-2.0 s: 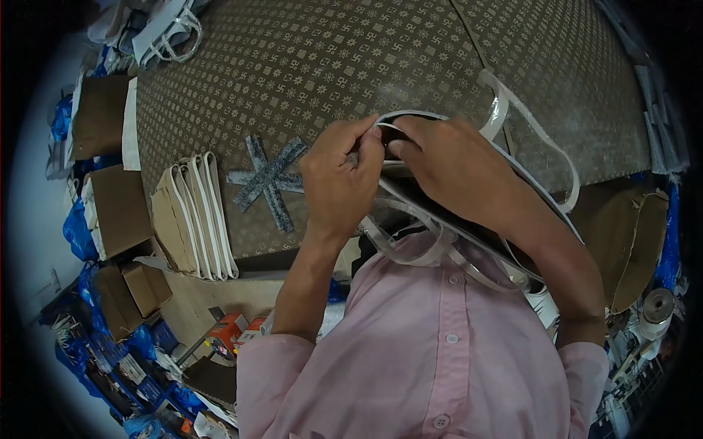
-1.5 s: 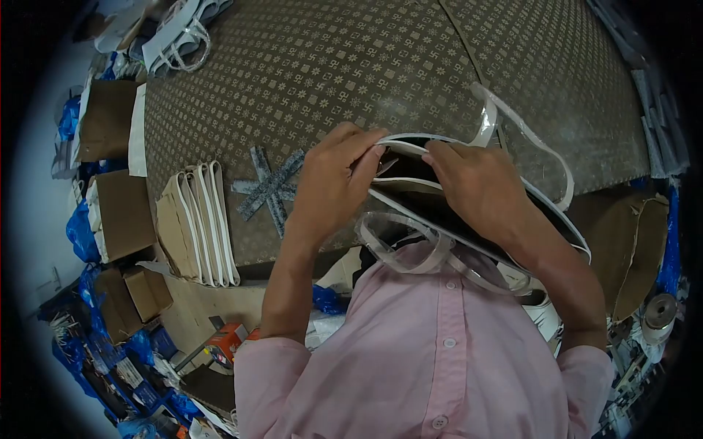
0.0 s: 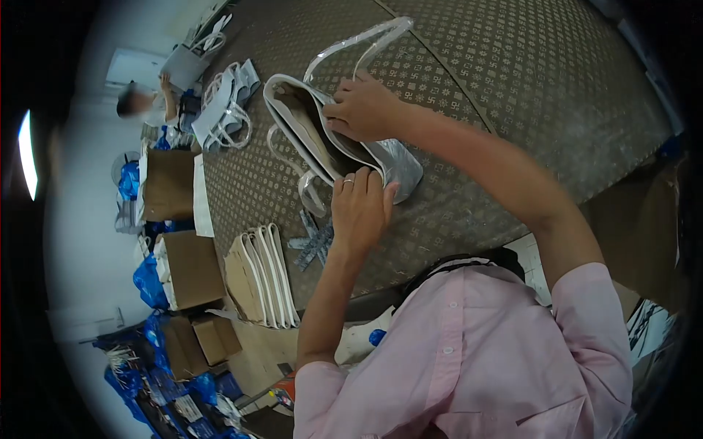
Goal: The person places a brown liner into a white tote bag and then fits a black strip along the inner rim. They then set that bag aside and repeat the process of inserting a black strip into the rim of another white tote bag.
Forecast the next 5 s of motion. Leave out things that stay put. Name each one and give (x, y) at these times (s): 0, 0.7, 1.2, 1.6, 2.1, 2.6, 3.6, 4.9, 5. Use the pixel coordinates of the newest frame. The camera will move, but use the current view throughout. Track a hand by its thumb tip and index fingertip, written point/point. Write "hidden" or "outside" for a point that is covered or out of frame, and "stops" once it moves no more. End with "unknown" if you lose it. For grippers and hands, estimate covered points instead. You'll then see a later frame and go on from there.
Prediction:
white tote bag with brown liner: (343, 148) (359, 144) (359, 139) (396, 174) (395, 173) (421, 181) (405, 193) (412, 204) (411, 206)
left hand: (394, 186)/(379, 188) (388, 188)/(374, 203) (407, 198)/(392, 206) (383, 292)/(377, 272) (366, 214)/(360, 202) (409, 200)/(411, 188) (385, 195)/(380, 205) (386, 239)/(384, 240) (381, 254)/(374, 246)
right hand: (331, 122)/(335, 113) (362, 107)/(364, 111) (351, 113)/(352, 114) (452, 181)/(447, 171) (442, 113)/(429, 99) (482, 160)/(481, 137) (468, 177)/(457, 162) (480, 188)/(486, 163) (478, 182)/(484, 157)

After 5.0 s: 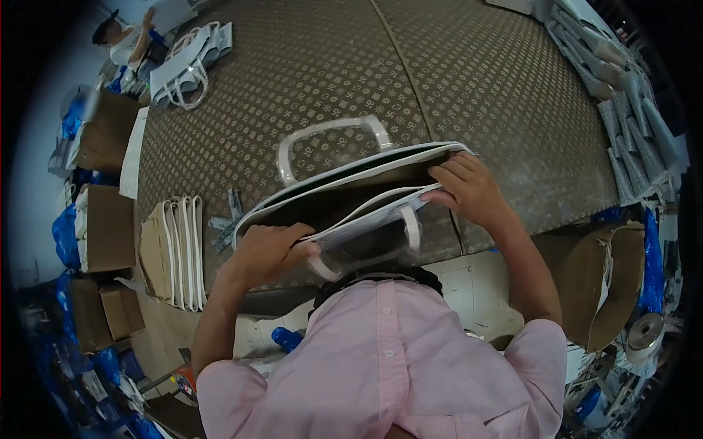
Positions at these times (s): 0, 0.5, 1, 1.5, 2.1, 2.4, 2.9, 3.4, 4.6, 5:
white tote bag with brown liner: (356, 206) (345, 203) (346, 191) (348, 191) (350, 189) (346, 183) (359, 185) (355, 182) (321, 197) (319, 199)
left hand: (316, 248)/(307, 238) (340, 204)/(332, 204) (357, 200)/(368, 191) (357, 203)/(372, 200) (359, 219)/(368, 203) (403, 199)/(399, 190) (414, 201)/(408, 198) (392, 206)/(383, 194) (279, 235)/(281, 222) (278, 237)/(270, 229)
right hand: (425, 199)/(438, 177) (421, 204)/(427, 181) (419, 198)/(427, 174) (419, 197)/(429, 175) (422, 201)/(427, 178) (436, 196)/(435, 173) (440, 193)/(440, 175) (444, 188)/(441, 172) (346, 217)/(348, 202) (357, 217)/(346, 202)

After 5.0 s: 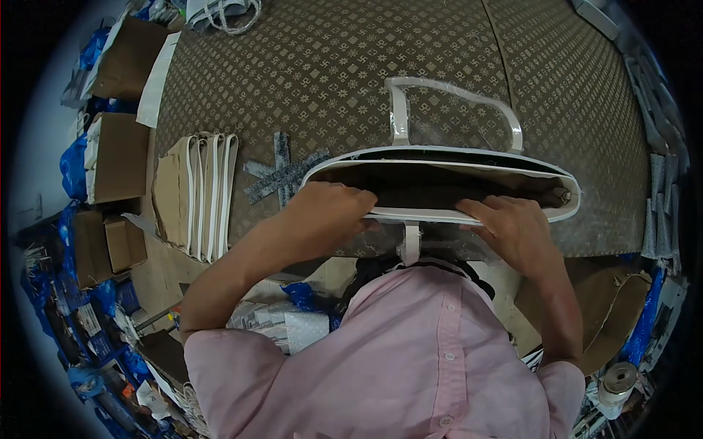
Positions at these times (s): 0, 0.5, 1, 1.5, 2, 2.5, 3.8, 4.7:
white tote bag with brown liner: (435, 193) (432, 192) (433, 196) (433, 202) (425, 200) (429, 198) (400, 187) (468, 205)
left hand: (372, 227)/(360, 213) (355, 227)/(352, 209) (355, 231)/(359, 218) (348, 238)/(359, 220) (310, 212)/(312, 182) (301, 198)/(319, 164) (308, 215)/(326, 166) (448, 242)/(450, 232)
right hand: (473, 226)/(466, 206) (476, 225)/(466, 202) (476, 229)/(466, 206) (469, 231)/(468, 208) (400, 248)/(405, 208) (334, 240)/(350, 229) (341, 250)/(336, 238) (485, 241)/(487, 225)

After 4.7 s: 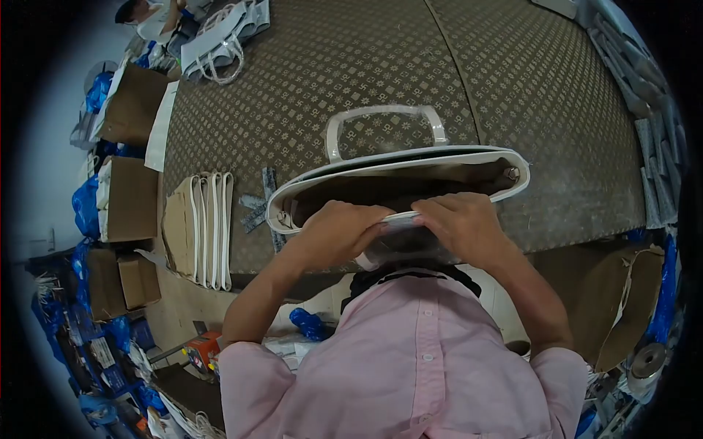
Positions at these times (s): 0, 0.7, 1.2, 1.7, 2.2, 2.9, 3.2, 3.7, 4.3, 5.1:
white tote bag with brown liner: (398, 193) (402, 202) (396, 216) (391, 215) (398, 205) (379, 206) (419, 148) (449, 163) (450, 192) (500, 201)
left hand: (384, 229)/(388, 221) (408, 235)/(397, 228) (342, 246)/(343, 237) (325, 247)/(320, 234) (439, 234)/(446, 221) (284, 206)/(263, 187) (372, 50)/(369, 52) (391, 210)/(373, 169) (309, 226)/(310, 215) (505, 204)/(519, 173)
right hand: (421, 223)/(420, 208) (441, 227)/(451, 220) (478, 224)/(485, 212) (482, 224)/(483, 207) (501, 211)/(499, 199) (500, 219)/(501, 209) (426, 289)/(420, 273) (533, 181)/(529, 160) (529, 139)/(521, 113) (549, 159)/(548, 153)

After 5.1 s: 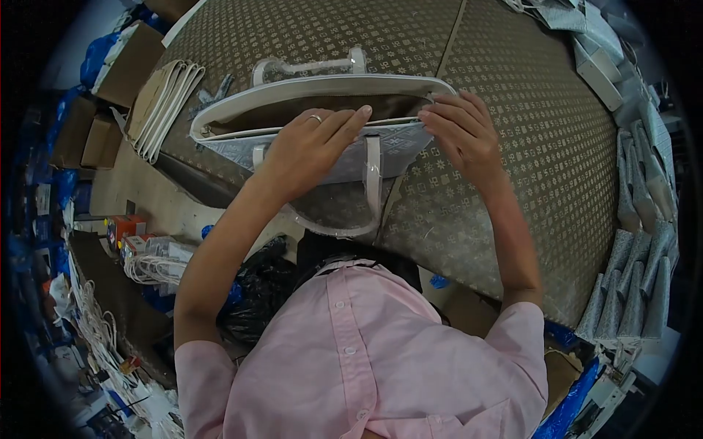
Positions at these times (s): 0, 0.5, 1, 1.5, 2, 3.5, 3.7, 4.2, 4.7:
white tote bag with brown liner: (335, 132) (322, 132) (313, 133) (317, 133) (323, 129) (309, 125) (318, 128) (295, 132) (280, 136)
left hand: (347, 143)/(368, 111) (291, 144)/(311, 111) (294, 138)/(306, 116) (290, 145)/(310, 124) (305, 149)/(330, 122) (391, 133)/(401, 116) (317, 150)/(332, 119) (230, 154)/(236, 134) (229, 154)/(234, 139)
right hand: (433, 127)/(427, 113) (427, 125)/(418, 113) (427, 126)/(417, 115) (426, 128)/(417, 117) (425, 128)/(417, 119) (442, 122)/(436, 110) (442, 124)/(435, 112) (333, 133)/(308, 120) (329, 136)/(290, 126)

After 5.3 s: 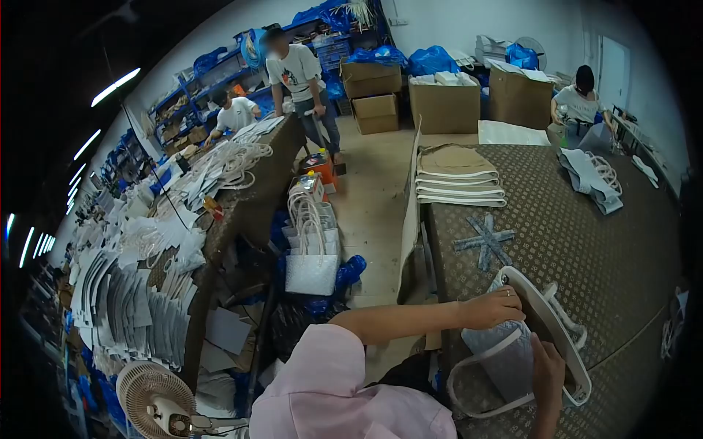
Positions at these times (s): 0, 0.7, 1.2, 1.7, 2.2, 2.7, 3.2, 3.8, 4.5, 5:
white tote bag with brown liner: (525, 340) (519, 335) (539, 331) (536, 337) (533, 336) (520, 341) (525, 339) (529, 344) (521, 355) (527, 356)
left hand: (512, 322)/(520, 320) (485, 297)/(497, 293) (496, 293)/(502, 290) (511, 280)/(511, 267) (497, 268)/(509, 262) (493, 289)/(503, 287) (492, 288)/(506, 290) (490, 285)/(505, 287) (492, 302)/(490, 293) (499, 305)/(518, 282)
right hand: (540, 352)/(534, 336) (559, 358)/(560, 353) (581, 379)/(583, 371) (593, 367)/(601, 358) (578, 343)/(587, 331) (488, 309)/(493, 315) (484, 312)/(491, 317) (482, 296)/(492, 309) (511, 336)/(517, 328) (612, 363)/(627, 359)

